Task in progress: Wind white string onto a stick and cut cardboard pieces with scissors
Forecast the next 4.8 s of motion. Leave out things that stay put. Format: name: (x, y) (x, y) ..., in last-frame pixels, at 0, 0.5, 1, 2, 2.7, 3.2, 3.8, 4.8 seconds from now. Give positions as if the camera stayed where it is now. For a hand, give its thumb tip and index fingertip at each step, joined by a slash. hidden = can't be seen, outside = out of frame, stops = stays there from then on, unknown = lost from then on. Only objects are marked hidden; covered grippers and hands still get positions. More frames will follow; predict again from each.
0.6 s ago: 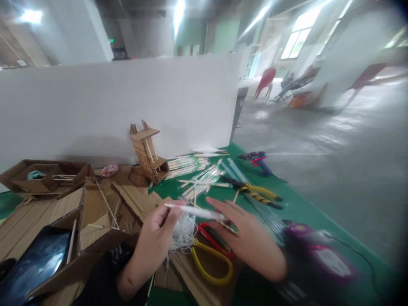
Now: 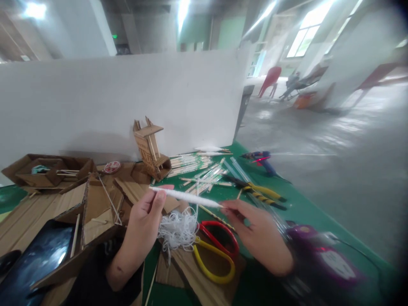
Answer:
stick wrapped in white string: (187, 197) (189, 198) (186, 201) (183, 202) (182, 202) (181, 202) (179, 204) (179, 205)
left hand: (163, 192)/(169, 187) (167, 195)/(172, 185) (165, 195)/(172, 186) (166, 196)/(173, 188) (167, 198)/(175, 190) (169, 199)/(176, 192) (173, 200)/(180, 195) (177, 202)/(184, 197)
right hand: (224, 209)/(218, 208) (228, 206)/(225, 213) (223, 213)/(221, 220) (221, 215)/(220, 223) (219, 217)/(216, 225) (221, 215)/(217, 221) (218, 216)/(216, 223) (217, 218)/(217, 223)

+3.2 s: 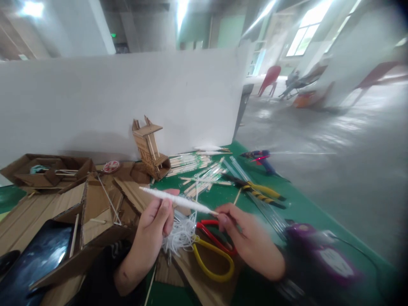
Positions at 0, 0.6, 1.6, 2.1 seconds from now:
left hand: (168, 198)/(176, 191) (172, 199)/(179, 194) (176, 202)/(183, 196) (180, 204)/(185, 199)
right hand: (220, 214)/(217, 220) (217, 215)/(216, 222) (217, 217)/(216, 222) (216, 219)/(214, 228)

